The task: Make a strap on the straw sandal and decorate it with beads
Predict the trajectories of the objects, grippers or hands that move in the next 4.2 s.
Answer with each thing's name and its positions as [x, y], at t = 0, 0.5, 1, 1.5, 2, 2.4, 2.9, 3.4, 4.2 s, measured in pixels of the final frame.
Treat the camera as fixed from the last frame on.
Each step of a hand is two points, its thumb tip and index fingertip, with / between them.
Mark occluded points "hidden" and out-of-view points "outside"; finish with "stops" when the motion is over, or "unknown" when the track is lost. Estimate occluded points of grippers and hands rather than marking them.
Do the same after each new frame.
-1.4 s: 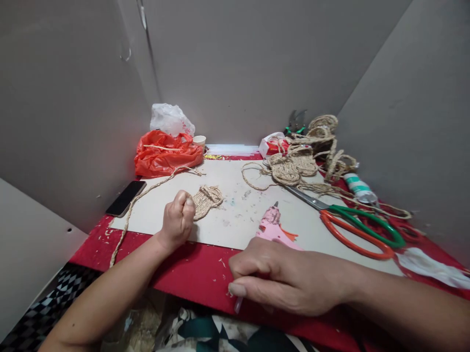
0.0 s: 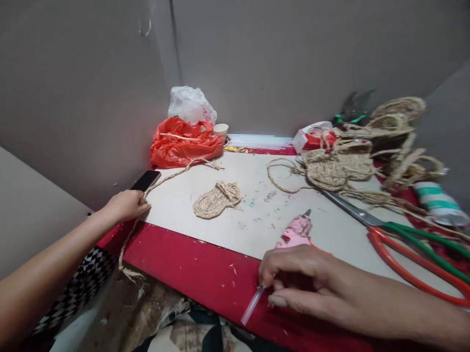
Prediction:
length of braided straw rope: [145, 196] [154, 193] [201, 196] [211, 199] [199, 218] [220, 254] [210, 180] [229, 226] [198, 202]
left hand: [150, 206]/[140, 208] [156, 204]/[150, 201] [204, 186]/[193, 179] [204, 170]/[199, 165] [179, 127]/[189, 129] [258, 213]/[272, 199] [211, 191]/[213, 184] [223, 207]/[225, 187] [264, 201]/[259, 203]
right hand: [270, 295]/[272, 298] [276, 316]/[268, 315] [261, 247]/[238, 245] [268, 343]/[254, 333] outside [312, 210]/[274, 198] [348, 175]/[317, 188] [288, 199]/[273, 218] [275, 205]/[271, 204]

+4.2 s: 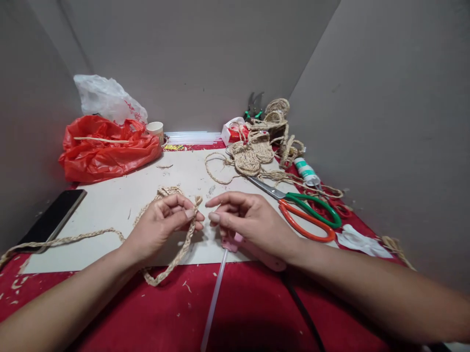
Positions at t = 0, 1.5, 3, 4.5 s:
length of braided straw rope: [121, 238] [127, 238] [127, 242] [123, 247]
left hand: [198, 212]/[194, 215] [208, 224]/[204, 224] [206, 225]/[203, 225] [212, 233]/[205, 239]
right hand: [208, 214]/[206, 211] [206, 222]/[208, 222] [216, 225]/[213, 227] [213, 227]/[201, 212]

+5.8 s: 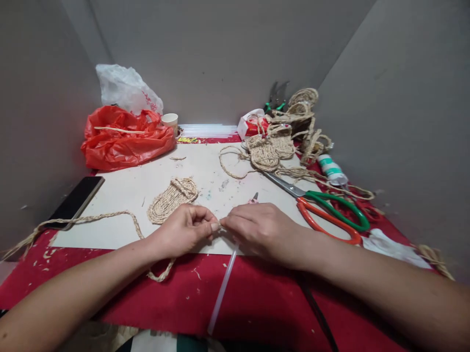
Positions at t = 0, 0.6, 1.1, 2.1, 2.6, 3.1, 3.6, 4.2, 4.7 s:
small woven straw sandal with strap: [173, 199] [173, 199] [181, 204] [191, 204] [198, 203] stops
length of braided straw rope: [137, 227] [101, 204] [118, 213] [142, 206] [151, 205] [147, 208] [143, 212] stops
left hand: [223, 225]/[216, 235] [151, 197]/[149, 202] [172, 215]/[166, 224] [197, 210]/[195, 209] [202, 205]/[201, 204] [201, 206]/[200, 206] [200, 206]/[200, 208] [200, 207]/[201, 209] [197, 206]/[198, 205]
right hand: [231, 226]/[230, 233] [213, 225]/[206, 228] [189, 207]/[194, 212] [209, 207]/[212, 205] [216, 205]/[218, 199] [211, 207]/[218, 202] [209, 208]/[216, 203] [210, 211]/[218, 204] [205, 207]/[214, 202]

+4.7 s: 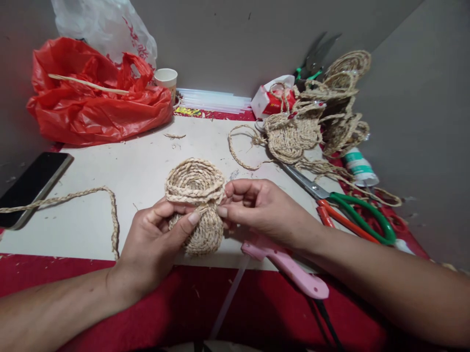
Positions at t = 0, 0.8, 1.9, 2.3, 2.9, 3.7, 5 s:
small woven straw sandal with strap: [197, 203] [199, 207] [210, 222] [212, 234] [212, 238] [204, 243] [231, 255]
length of braided straw rope: [115, 225] [116, 225] [107, 221] [112, 226] [114, 229] [108, 237] [68, 244]
left hand: [202, 215]/[203, 214] [203, 211]/[200, 212] [214, 233]/[210, 238] [224, 220]/[211, 237] [217, 216]/[209, 235] [209, 219]/[205, 236] [159, 280]/[168, 266]
right hand: [214, 218]/[224, 208] [217, 214]/[224, 203] [219, 215]/[222, 206] [218, 224]/[218, 213] [213, 214]/[214, 216] [210, 235]/[211, 236] [251, 233]/[250, 218]

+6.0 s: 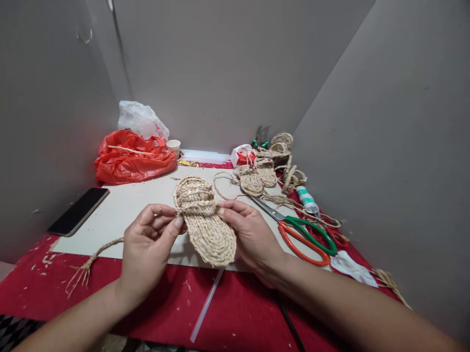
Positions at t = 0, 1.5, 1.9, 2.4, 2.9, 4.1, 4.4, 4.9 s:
small woven straw sandal with strap: [205, 221] [209, 195] [211, 194] [204, 200] [204, 201] [205, 205] [204, 205] [208, 202]
length of braided straw rope: [120, 241] [135, 241] [141, 231] stops
left hand: [183, 218]/[175, 216] [193, 194]/[185, 194] [194, 191]/[187, 190] [191, 197]/[181, 198] [192, 200]/[174, 185] [191, 204]/[189, 185] [192, 205]/[190, 189] [197, 205]/[189, 176]
right hand: [215, 211]/[220, 208] [225, 194]/[223, 191] [225, 194]/[223, 191] [219, 199]/[217, 197] [219, 201]/[216, 198] [218, 204]/[214, 199] [217, 204]/[215, 199] [221, 198]/[219, 195]

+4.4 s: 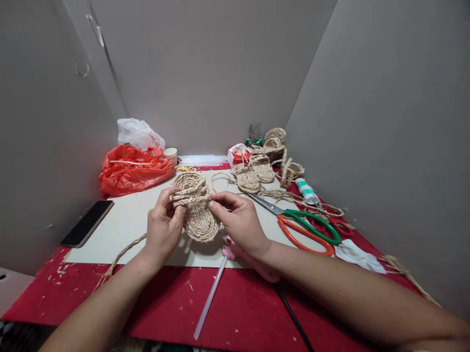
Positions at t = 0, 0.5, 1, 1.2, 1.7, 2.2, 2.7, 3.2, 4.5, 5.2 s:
small woven straw sandal with strap: [196, 206] [200, 203] [204, 198] [198, 204] [192, 205] [195, 209] [204, 243] stops
length of braided straw rope: [142, 238] [142, 237] [147, 233] [152, 228] [161, 215] [160, 210] [157, 214] [157, 214] [168, 201] [176, 201]
left hand: [186, 207]/[182, 192] [190, 207]/[181, 181] [201, 215]/[195, 206] [205, 216]/[202, 213] [203, 215]/[208, 220] [202, 215]/[204, 222] [209, 227]/[209, 236] [204, 219]/[202, 228] [202, 210]/[199, 221] [202, 213]/[198, 220]
right hand: [208, 204]/[206, 200] [211, 198]/[210, 196] [215, 195]/[214, 191] [210, 203]/[207, 199] [209, 210]/[203, 207] [207, 211]/[205, 207] [208, 229]/[203, 223] [207, 209]/[213, 214] [203, 214]/[202, 215] [205, 218]/[203, 225]

